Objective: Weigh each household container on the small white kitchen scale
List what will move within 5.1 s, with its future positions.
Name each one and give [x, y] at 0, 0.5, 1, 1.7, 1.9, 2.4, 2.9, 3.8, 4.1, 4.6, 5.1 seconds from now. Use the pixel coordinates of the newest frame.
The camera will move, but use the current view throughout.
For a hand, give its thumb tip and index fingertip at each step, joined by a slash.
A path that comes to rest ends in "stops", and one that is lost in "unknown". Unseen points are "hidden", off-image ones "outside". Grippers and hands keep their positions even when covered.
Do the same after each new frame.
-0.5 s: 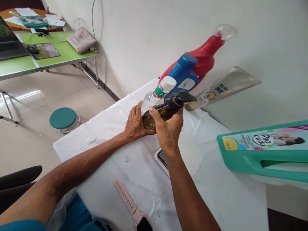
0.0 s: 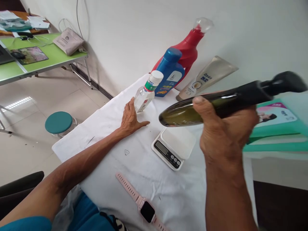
dark pump bottle: [212, 108] [211, 132] [211, 132] [203, 131] [203, 131] [203, 131] [207, 131] [233, 139] [253, 149] [251, 150] [257, 148]
left hand: [148, 124]/[134, 96] [146, 121]/[135, 96] [145, 120]/[135, 96] [142, 119]/[134, 96] [142, 119]/[134, 96] [142, 119]/[134, 96] [142, 119]/[134, 96] [142, 118]/[135, 95] [143, 119]/[135, 95] [145, 119]/[136, 95] [146, 117]/[134, 94]
right hand: [191, 100]/[206, 96] [200, 123]/[213, 122] [201, 124]/[220, 120] [211, 154]/[200, 157] [207, 153]/[199, 158] [207, 153]/[202, 158] [205, 138]/[235, 130] [249, 122]/[248, 123] [272, 135]/[284, 137] [256, 135]/[276, 141] unknown

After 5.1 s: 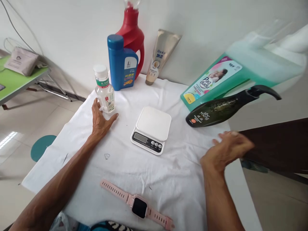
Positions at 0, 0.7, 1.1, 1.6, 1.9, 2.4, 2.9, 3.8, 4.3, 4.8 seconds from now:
small clear bottle with white cap: [105, 93] [100, 92] [119, 94] [165, 103] [163, 103] [167, 104] [167, 104] [168, 104] [189, 65] [192, 63]
left hand: [118, 116]/[98, 97] [112, 105]/[100, 100] [136, 110]/[123, 105] [173, 122]/[159, 108] [167, 121]/[156, 108] [136, 92]/[135, 97] [120, 95]/[123, 106] [172, 121]/[165, 100] [192, 80]/[185, 70] [193, 79]/[184, 69]

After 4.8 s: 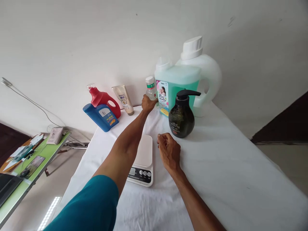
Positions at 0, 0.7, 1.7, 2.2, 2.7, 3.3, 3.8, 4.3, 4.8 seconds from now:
beige conditioner tube: [123, 99] [122, 96] [123, 129] [123, 130] [123, 130] [123, 130] [123, 130] [123, 128] [144, 94]
left hand: [160, 100]/[150, 97] [134, 100]/[120, 98] [141, 140]/[126, 128] [108, 139]/[117, 134] [113, 139]/[120, 144] [116, 140]/[120, 145] [122, 148]/[113, 135] [140, 145]/[129, 138] [155, 108]/[146, 107]

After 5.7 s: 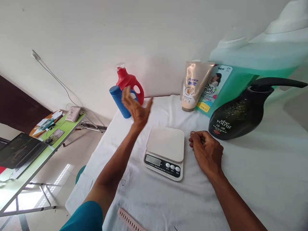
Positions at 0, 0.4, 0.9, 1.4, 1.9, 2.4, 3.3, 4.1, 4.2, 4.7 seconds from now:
blue motor oil bottle: [120, 103] [127, 103] [127, 111] [156, 123] [164, 123] [164, 123] [164, 123] [163, 124] [162, 124] [160, 93]
left hand: [153, 97]/[131, 86] [131, 104]/[122, 99] [132, 111]/[126, 106] [161, 126]/[155, 117] [168, 133]/[162, 122] [128, 121]/[141, 125] [132, 125]/[139, 132] [159, 140]/[150, 120] [165, 139]/[155, 122] [164, 96]/[153, 88]

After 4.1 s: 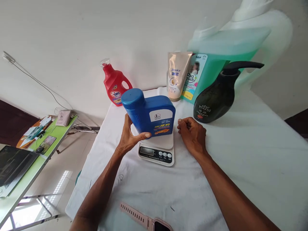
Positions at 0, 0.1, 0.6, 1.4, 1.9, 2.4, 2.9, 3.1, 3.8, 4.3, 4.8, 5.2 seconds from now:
blue motor oil bottle: [152, 116] [151, 115] [146, 85] [159, 76] [157, 70] stops
red detergent jug: [116, 85] [116, 85] [116, 85] [116, 85] [116, 85] [115, 86] [111, 100] [110, 104] [149, 102] [198, 99] [153, 106] [145, 105]
left hand: [149, 131]/[139, 113] [154, 129]/[144, 115] [150, 88]/[139, 83] [167, 81]/[157, 79] [138, 86]/[124, 82] [128, 82]/[129, 88] [108, 96]/[107, 110] [102, 100]/[102, 115] [105, 87]/[113, 117] [125, 70]/[126, 120] [118, 96]/[121, 123] [119, 96]/[122, 119]

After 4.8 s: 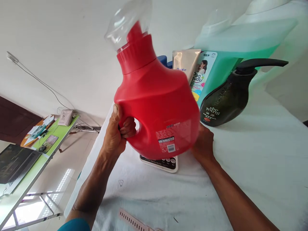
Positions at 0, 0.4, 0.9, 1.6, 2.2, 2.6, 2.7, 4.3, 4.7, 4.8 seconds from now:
red detergent jug: [156, 109] [148, 106] [154, 108] [152, 110] [152, 110] [152, 110] [150, 111] outside [302, 120] [293, 121]
left hand: [117, 98]/[121, 127] [119, 98]/[122, 121] [127, 109]/[126, 125] [112, 120]/[121, 132] [121, 121]/[124, 132] [109, 117]/[123, 113] [117, 112]/[128, 110] [298, 133]/[237, 138] [269, 129]/[229, 129] [237, 122]/[212, 123]

